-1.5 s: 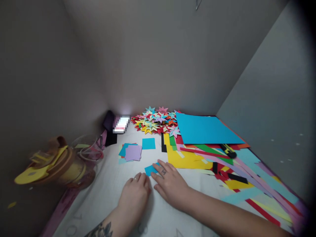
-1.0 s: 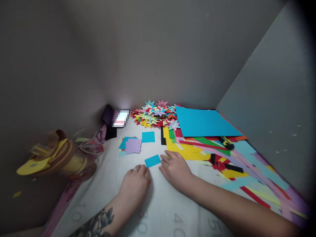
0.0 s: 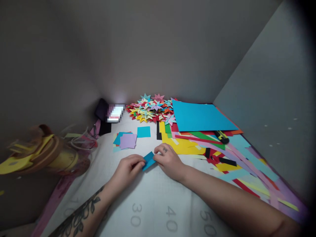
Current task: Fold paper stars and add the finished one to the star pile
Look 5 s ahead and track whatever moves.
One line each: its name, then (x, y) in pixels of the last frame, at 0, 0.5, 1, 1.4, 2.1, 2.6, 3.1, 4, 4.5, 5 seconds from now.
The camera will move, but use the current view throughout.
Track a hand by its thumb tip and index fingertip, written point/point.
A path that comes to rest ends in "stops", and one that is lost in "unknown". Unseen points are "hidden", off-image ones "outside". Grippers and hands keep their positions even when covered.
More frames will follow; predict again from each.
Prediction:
left hand: (143, 162)/(146, 164) (140, 164)/(145, 161) (142, 173)/(149, 168) (143, 174)/(149, 169) (144, 176)/(150, 172) (144, 178)/(150, 174) (144, 175)/(151, 168) stops
right hand: (157, 156)/(155, 161) (151, 165)/(151, 166) (156, 161)/(154, 164) (160, 162)/(155, 163) (156, 158)/(156, 162) (153, 156)/(153, 159) (152, 156)/(153, 159) (152, 156)/(153, 158) (156, 156)/(157, 152) (154, 156)/(154, 157)

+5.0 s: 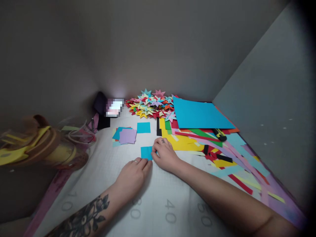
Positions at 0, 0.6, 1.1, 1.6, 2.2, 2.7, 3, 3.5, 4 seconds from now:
left hand: (143, 171)/(150, 164) (143, 170)/(150, 162) (144, 171)/(150, 163) (142, 170)/(149, 161) (144, 165)/(146, 163) (141, 160)/(142, 162) (141, 158)/(141, 162) (141, 154)/(142, 158) (142, 154)/(142, 157)
right hand: (154, 152)/(154, 153) (154, 150)/(153, 153) (154, 153)/(154, 150) (157, 158)/(152, 161) (154, 159)/(149, 161) (153, 160)/(146, 159) (153, 163)/(148, 162) stops

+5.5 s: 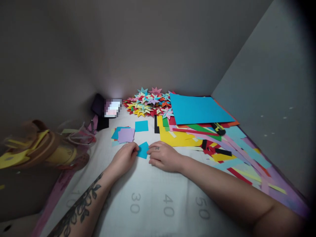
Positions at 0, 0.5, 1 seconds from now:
left hand: (135, 152)/(138, 152) (135, 149)/(139, 147) (143, 154)/(144, 155)
right hand: (148, 162)/(149, 161) (152, 155)/(146, 154) (149, 155)/(148, 152)

